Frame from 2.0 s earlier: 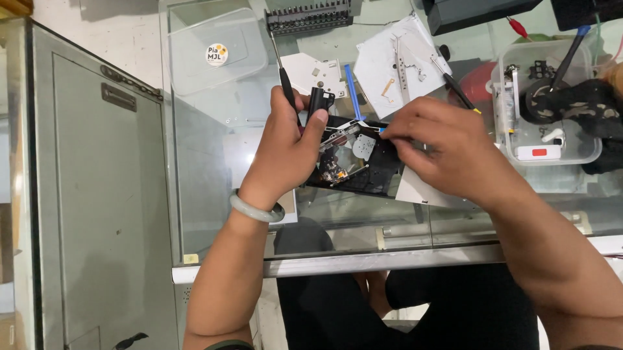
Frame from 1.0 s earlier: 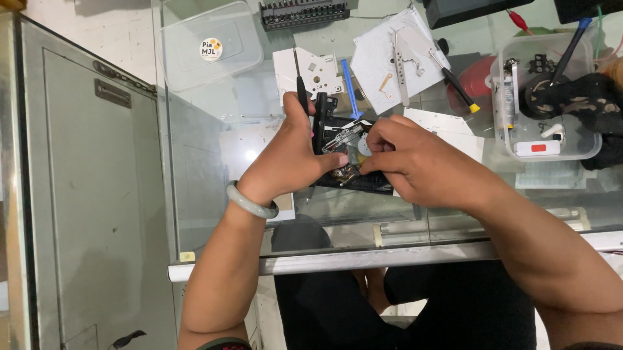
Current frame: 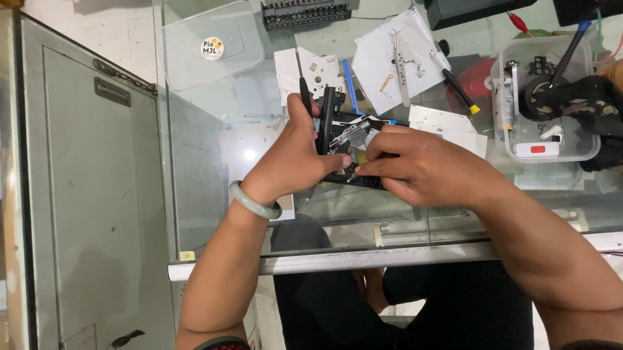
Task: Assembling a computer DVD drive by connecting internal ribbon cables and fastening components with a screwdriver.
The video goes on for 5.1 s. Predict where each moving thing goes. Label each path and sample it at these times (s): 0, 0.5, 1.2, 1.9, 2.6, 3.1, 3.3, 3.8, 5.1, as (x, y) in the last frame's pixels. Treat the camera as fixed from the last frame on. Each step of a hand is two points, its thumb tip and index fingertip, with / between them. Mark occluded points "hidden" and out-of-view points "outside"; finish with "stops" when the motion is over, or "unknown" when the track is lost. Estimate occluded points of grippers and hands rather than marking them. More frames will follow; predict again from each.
opened DVD drive with black tray and silver casing: (362, 152) (362, 148) (366, 140) (376, 125) (372, 121) (377, 120) (377, 120) (393, 147) (388, 181)
black screwdriver with pink cap: (305, 92) (304, 93) (299, 92) (300, 92) (309, 94) (317, 96) (315, 95) (316, 102) (322, 102)
left hand: (348, 159)/(318, 119) (347, 155)/(319, 114) (353, 153)/(323, 115) (352, 151)/(320, 112) (359, 152)/(323, 113) (358, 151)/(326, 115) (358, 156)/(327, 114) (353, 159)/(324, 121) (336, 127)/(318, 130)
right hand: (378, 169)/(356, 173) (376, 167)/(361, 172) (368, 166)/(358, 167) (369, 160)/(356, 160) (365, 154)/(358, 155) (363, 150)/(359, 153) (364, 150)/(360, 151) (404, 101)/(396, 104) (378, 144)/(373, 151)

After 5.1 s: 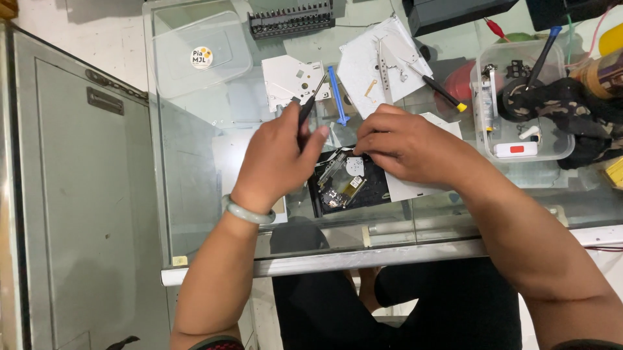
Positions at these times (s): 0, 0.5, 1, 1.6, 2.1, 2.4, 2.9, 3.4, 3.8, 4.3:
black screwdriver with pink cap: (308, 107) (323, 101) (342, 107) (343, 136) (423, 93) (401, 152) (405, 156) (404, 155) (406, 158) (411, 157)
left hand: (322, 131)/(305, 134) (319, 120)/(321, 98) (355, 143)/(359, 139) (361, 154)/(365, 155) (345, 142)/(349, 146) (335, 134)/(342, 135) (336, 137)/(339, 137) (337, 138)/(341, 137) (341, 135)/(342, 136) (343, 132)/(350, 129)
right hand: (364, 147)/(358, 153) (367, 139)/(372, 116) (364, 144)/(368, 123) (371, 128)/(353, 112) (405, 96)/(410, 84) (388, 157)/(389, 146) (396, 160)/(401, 148) (395, 158)/(400, 148) (395, 159)/(400, 150) (401, 157)/(405, 148)

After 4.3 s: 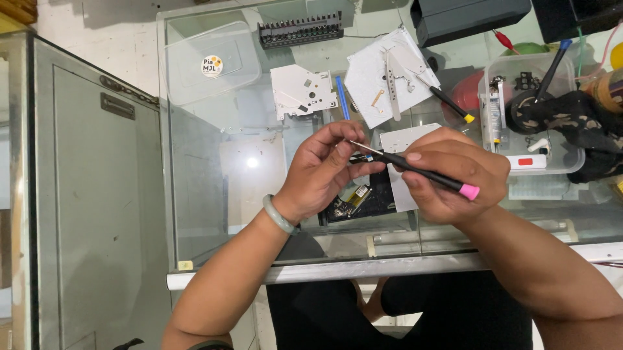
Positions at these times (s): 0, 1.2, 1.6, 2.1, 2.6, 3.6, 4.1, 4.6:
black screwdriver with pink cap: (416, 169) (393, 142) (388, 145) (384, 145) (380, 149) (411, 127) stops
left hand: (348, 143)/(356, 140) (352, 183)/(352, 153) (356, 183)/(351, 155) (354, 184)/(347, 155) (355, 182)/(347, 154) (365, 155)/(361, 152) stops
right hand: (405, 169)/(410, 161) (375, 140)/(375, 152) (371, 143)/(372, 155) (365, 144)/(368, 152) (361, 147)/(367, 153) (403, 117)/(407, 128) stops

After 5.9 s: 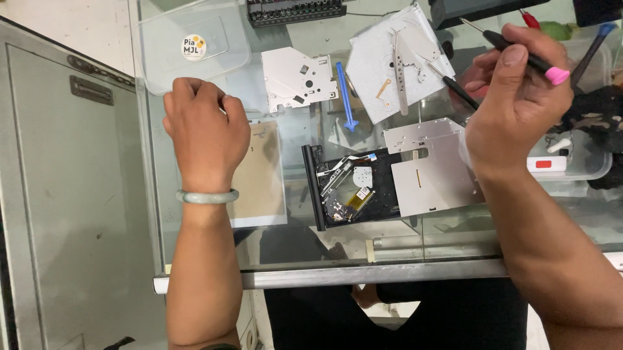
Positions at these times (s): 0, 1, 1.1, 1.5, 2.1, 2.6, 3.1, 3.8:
black screwdriver with pink cap: (514, 51) (453, 57) (454, 57) (468, 52) (451, 59) (467, 48) (451, 52) (449, 40)
silver metal tweezers: (400, 73) (400, 73) (399, 68) (399, 73) (395, 71) (395, 79) (394, 77) (394, 86)
small flat grey metal bracket: (420, 46) (420, 46) (420, 46) (410, 63) (405, 57) stops
left hand: (220, 104)/(225, 114) (229, 102)/(230, 99) (230, 104)/(230, 100) (225, 103)/(229, 98) (216, 101)/(218, 96) (221, 101)/(228, 98) (221, 107)/(229, 104) (228, 101)/(228, 103)
right hand: (520, 46)/(508, 36) (394, 108)/(419, 92) (405, 101)/(421, 93) (426, 92)/(436, 90) (406, 104)/(420, 98) (419, 91)/(434, 84) (395, 104)/(420, 90) (416, 77)/(418, 66)

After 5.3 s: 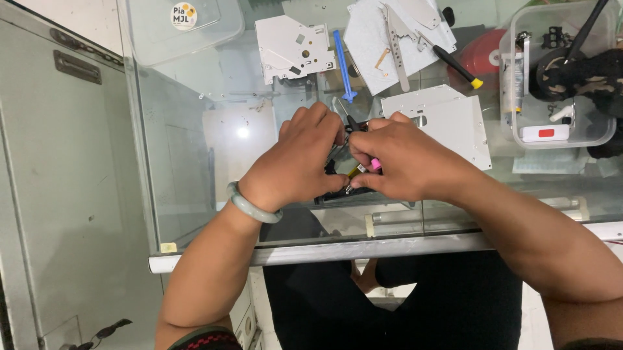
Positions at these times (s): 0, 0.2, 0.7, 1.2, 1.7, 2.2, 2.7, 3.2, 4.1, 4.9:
black screwdriver with pink cap: (356, 129) (356, 129) (355, 131) (354, 134) (351, 143) (354, 141) stops
left hand: (340, 181)/(339, 148) (341, 181)/(338, 148) (327, 186)/(328, 153) (322, 190)/(326, 161) (324, 198)/(327, 163) (329, 189)/(332, 172) (331, 184)/(335, 159) (331, 185)/(335, 164) (332, 186)/(335, 164) (338, 189)/(340, 169)
right hand: (359, 187)/(370, 170) (356, 184)/(367, 170) (357, 186)/(363, 174) (350, 186)/(355, 176) (351, 187)/(359, 184) (354, 181)/(364, 176) (361, 174)/(369, 177) (362, 176)/(370, 178) (359, 176)/(366, 178) (364, 177)/(375, 171)

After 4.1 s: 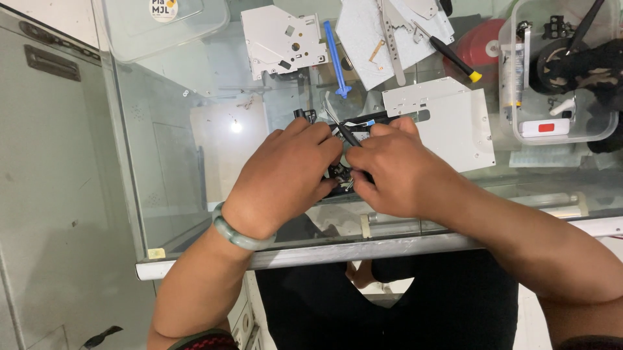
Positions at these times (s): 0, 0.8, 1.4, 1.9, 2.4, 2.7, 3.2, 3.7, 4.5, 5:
opened DVD drive with black tray and silver casing: (358, 157) (358, 155) (358, 156) (359, 155) (360, 153) (360, 153) (360, 153) (361, 152) (367, 151) (388, 157)
black screwdriver with pink cap: (350, 138) (354, 138) (355, 134) (356, 134) (362, 129) (361, 130) (361, 131) (364, 119) (364, 120) (403, 66)
left hand: (328, 185)/(330, 163) (334, 189)/(336, 168) (334, 187)/(336, 167) (335, 187)/(336, 167) (337, 185)/(339, 167) (338, 185)/(338, 166) (338, 185)/(337, 165) (340, 189)/(341, 159) (350, 175)/(349, 172) (347, 184)/(347, 184)
right hand: (355, 174)/(362, 177) (361, 175)/(372, 170) (361, 175)/(367, 175) (362, 176)/(370, 174) (366, 169)/(369, 169) (362, 169)/(366, 171) (363, 171)/(369, 173) (362, 164)/(371, 166) (368, 165)/(375, 165) (378, 117)/(382, 117)

